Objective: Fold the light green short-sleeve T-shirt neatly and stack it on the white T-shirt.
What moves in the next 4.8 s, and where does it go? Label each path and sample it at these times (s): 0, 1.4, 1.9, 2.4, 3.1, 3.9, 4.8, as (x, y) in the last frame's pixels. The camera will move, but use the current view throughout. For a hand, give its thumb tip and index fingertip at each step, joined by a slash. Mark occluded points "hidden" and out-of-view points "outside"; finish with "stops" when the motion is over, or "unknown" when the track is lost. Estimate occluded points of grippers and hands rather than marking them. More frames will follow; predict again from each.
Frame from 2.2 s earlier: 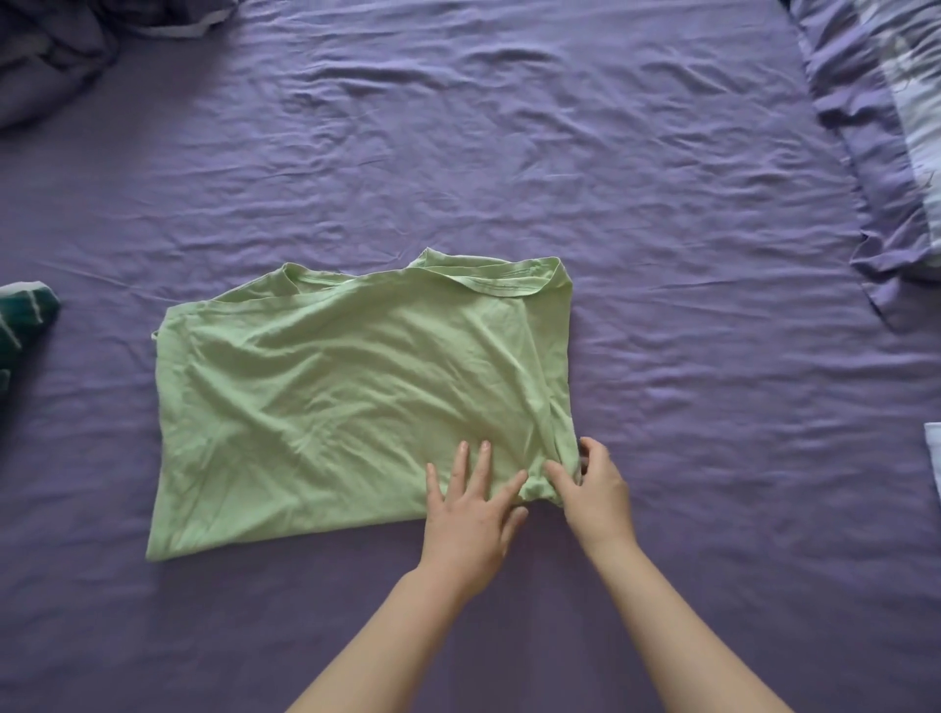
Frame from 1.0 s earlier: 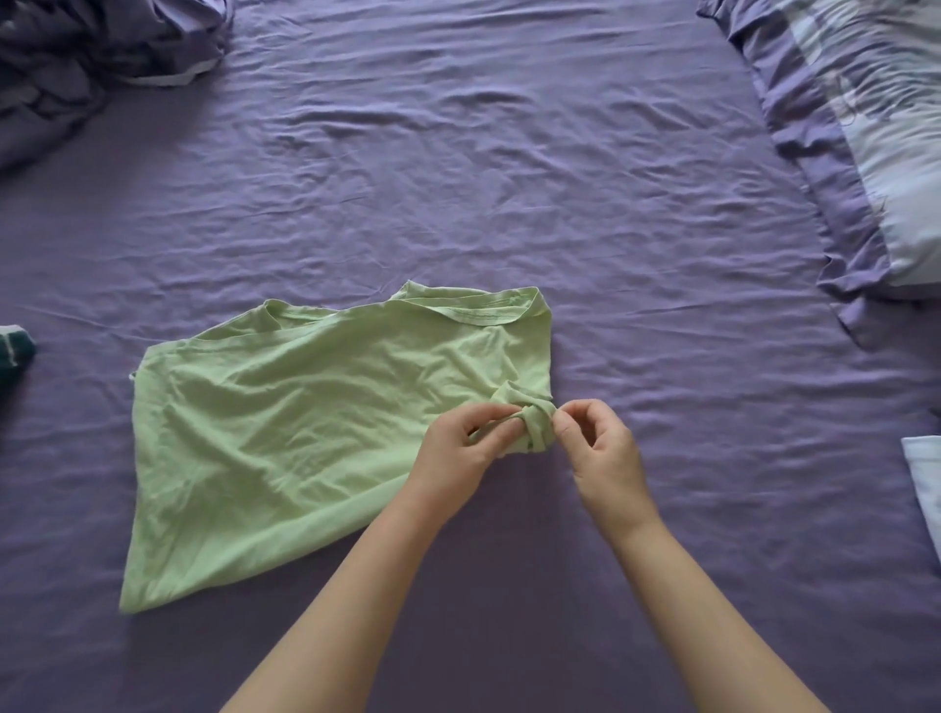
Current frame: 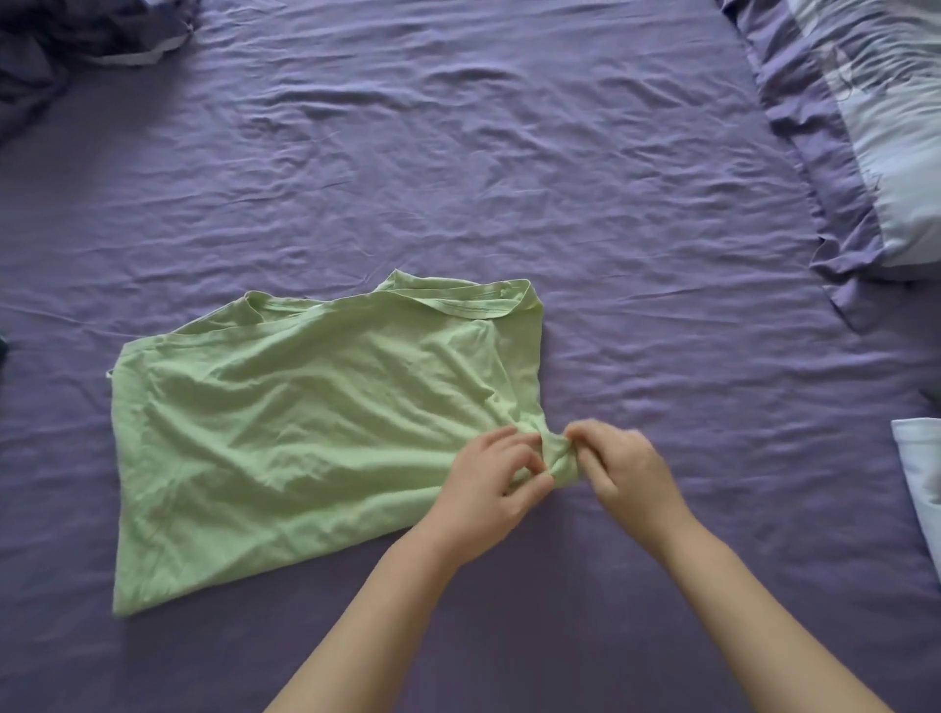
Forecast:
light green T-shirt: (324, 426) (265, 426) (233, 456) (203, 472) (188, 501) (145, 567) (221, 527)
left hand: (552, 476)/(543, 475) (355, 475)/(352, 453) (131, 584)/(157, 539) (98, 561)/(101, 536) (123, 577)/(132, 603) (73, 618)/(90, 602) (156, 502)/(172, 528)
right hand: (582, 445)/(567, 441) (373, 265)/(380, 259) (150, 333)/(161, 325) (145, 385)/(155, 360) (325, 512)/(336, 544) (321, 513)/(299, 509) (306, 451)/(330, 466)

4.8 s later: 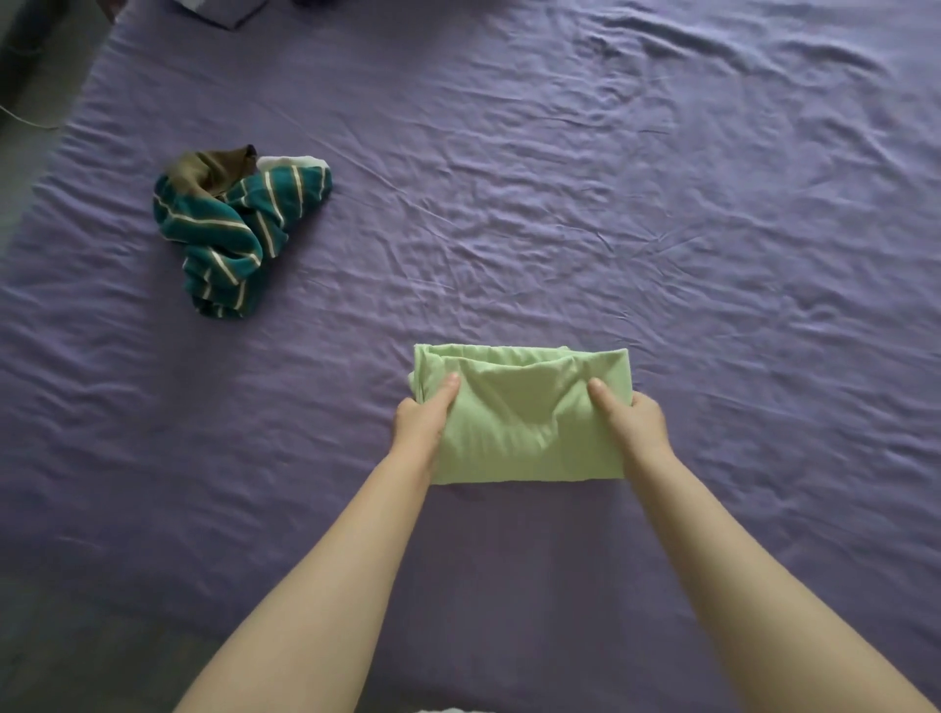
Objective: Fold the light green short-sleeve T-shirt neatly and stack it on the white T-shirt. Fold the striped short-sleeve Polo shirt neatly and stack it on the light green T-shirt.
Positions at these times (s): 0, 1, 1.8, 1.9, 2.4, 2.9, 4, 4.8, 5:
light green T-shirt: (523, 418) hidden hidden hidden outside outside outside hidden hidden
left hand: (459, 373)/(445, 397) outside outside outside outside outside outside outside outside
right hand: (589, 380)/(590, 400) outside unknown

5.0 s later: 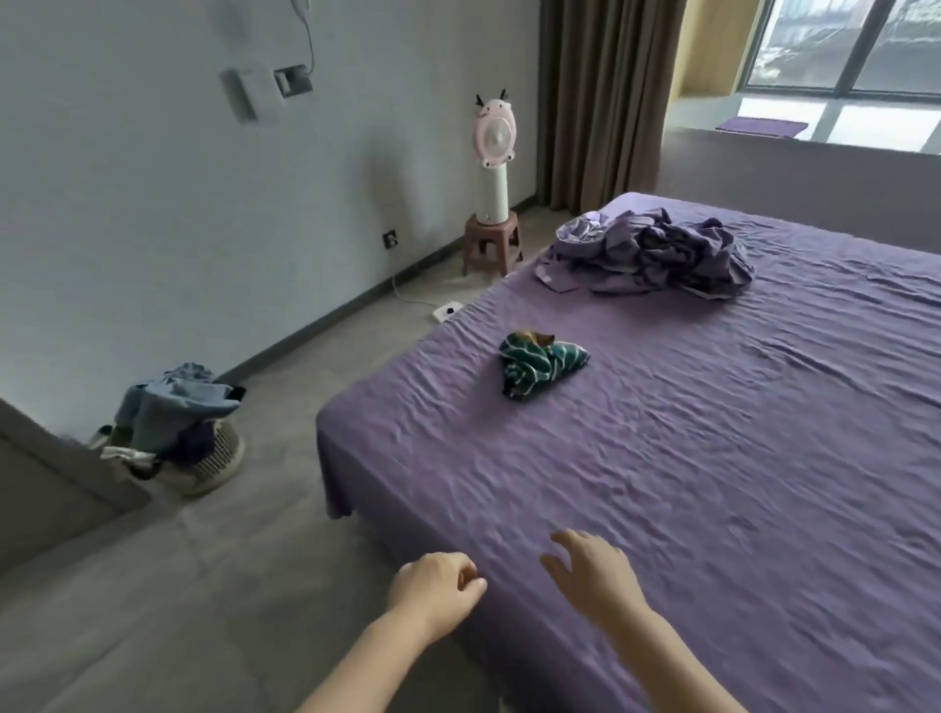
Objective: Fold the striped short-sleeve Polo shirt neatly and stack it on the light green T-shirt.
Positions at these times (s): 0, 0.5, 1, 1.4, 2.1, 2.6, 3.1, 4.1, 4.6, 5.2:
green striped polo shirt: (537, 362) (537, 362) (537, 362) (534, 360) (531, 286) (574, 309) (586, 339) (520, 409) (635, 451) (808, 536)
left hand: (488, 575)/(476, 568) (473, 427)/(466, 426) (510, 350)/(508, 353) (524, 368)/(511, 365) (538, 205)/(544, 222) (564, 230)/(555, 218) (594, 202)/(602, 195) (569, 279)/(568, 278) (662, 193)/(659, 211) (793, 218)/(798, 236)
right hand: (544, 550)/(550, 536) (530, 413)/(539, 407) (536, 358)/(546, 357) (539, 362)/(549, 363) (537, 254)/(549, 227) (572, 196)/(579, 191) (613, 280)/(618, 280) (578, 303)/(571, 328) (857, 484)/(834, 482) outside

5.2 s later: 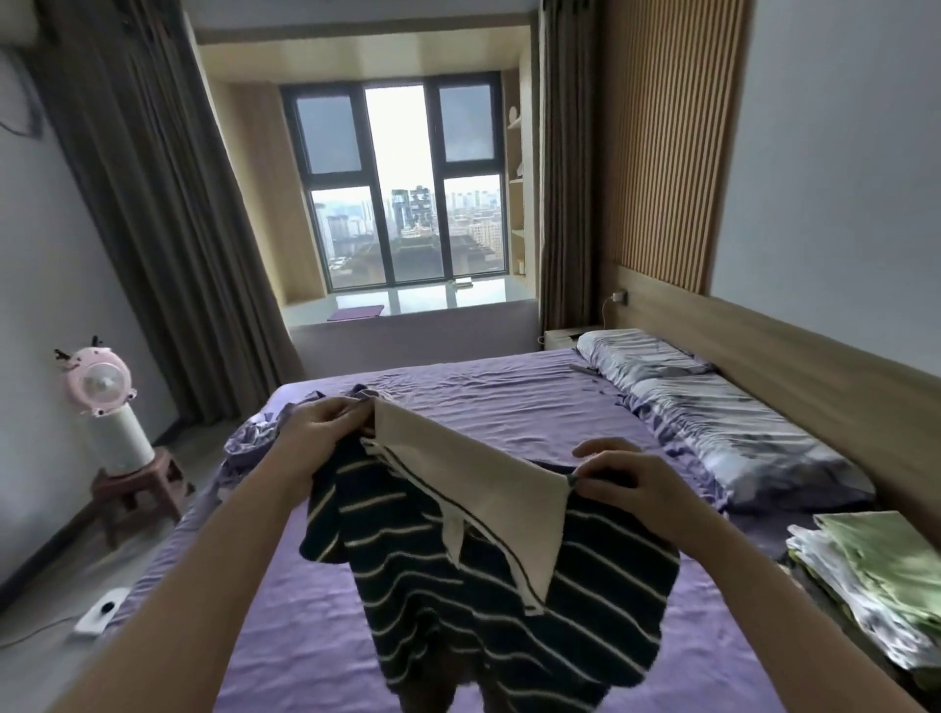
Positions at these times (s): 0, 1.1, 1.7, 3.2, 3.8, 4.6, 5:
green striped polo shirt: (485, 566) (486, 478) (502, 597) (497, 622) (501, 632) (499, 629) (497, 615)
left hand: (371, 403)/(379, 410) (427, 449)/(431, 444) (436, 529)/(439, 539) (465, 556)/(465, 560) (462, 563)/(456, 569) (452, 579)/(453, 575) (452, 588)/(452, 582)
right hand: (576, 490)/(571, 481) (575, 427)/(568, 423) (552, 510)/(546, 509) (513, 543)/(510, 544) (492, 562)/(493, 555) (457, 565)/(455, 569) (462, 540)/(464, 548)

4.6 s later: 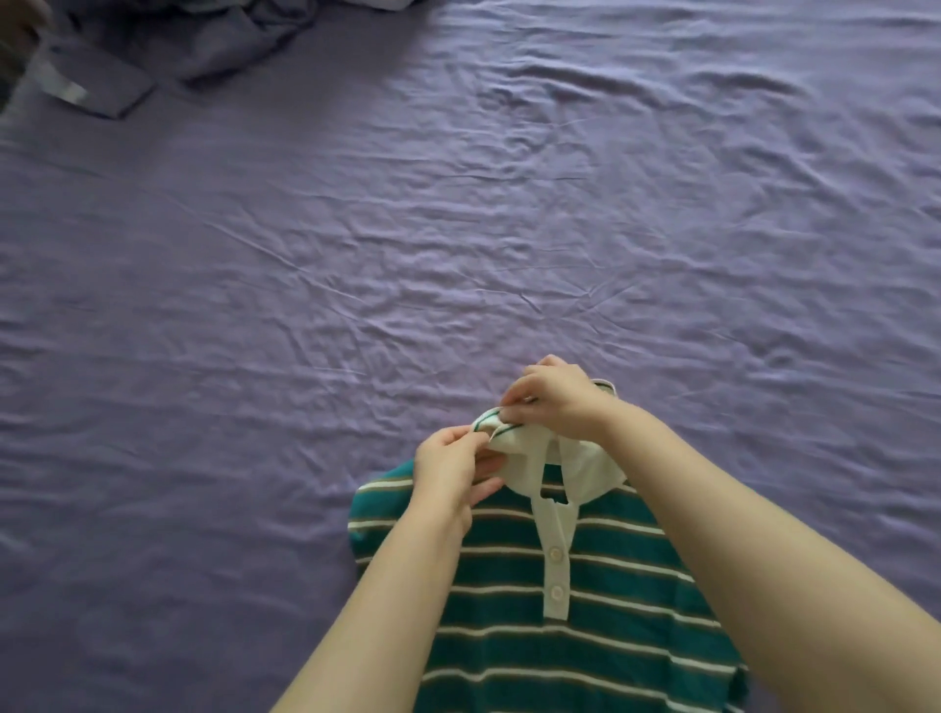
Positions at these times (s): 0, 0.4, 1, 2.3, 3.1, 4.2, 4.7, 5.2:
green striped polo shirt: (556, 606) (565, 608) (559, 613) (554, 618) (557, 622) (553, 615) (555, 625) (555, 637)
left hand: (481, 437)/(486, 428) (476, 468)/(479, 447) (487, 499)/(484, 446) (541, 448)/(566, 395) (533, 426)/(531, 423) (529, 417)/(528, 403) (502, 415)/(489, 432) (472, 449)/(450, 447)
right hand: (497, 410)/(493, 405) (523, 387)/(524, 398) (540, 374)/(525, 358) (639, 424)/(634, 413) (648, 410)/(643, 401) (645, 450)/(629, 408) (652, 444)/(650, 461) (640, 462)/(646, 447)

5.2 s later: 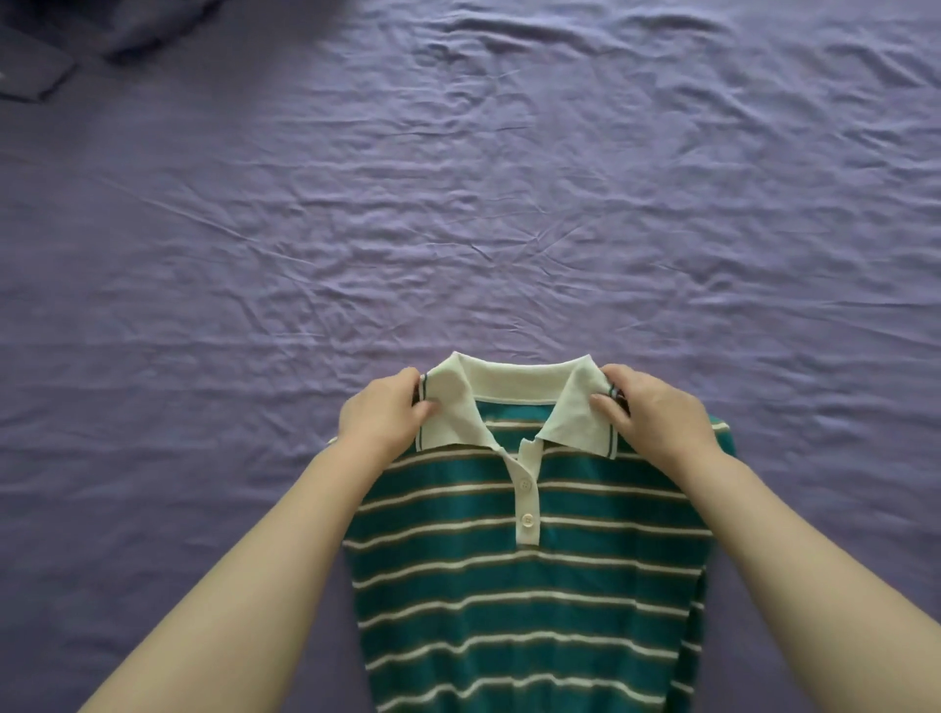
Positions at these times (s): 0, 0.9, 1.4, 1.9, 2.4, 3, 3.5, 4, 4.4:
green striped polo shirt: (529, 566) (524, 583) (524, 583) (537, 605) (539, 611) (543, 630) (542, 639) (530, 562) (532, 544)
left hand: (433, 396)/(412, 397) (678, 536)/(651, 456) (614, 647)/(615, 578) outside outside outside outside (420, 608)/(417, 634) (438, 586)/(433, 594)
right hand: (593, 390)/(599, 377) (696, 496)/(741, 426) (684, 606)/(731, 531) outside outside outside outside (651, 619)/(653, 641) (617, 584)/(624, 581)

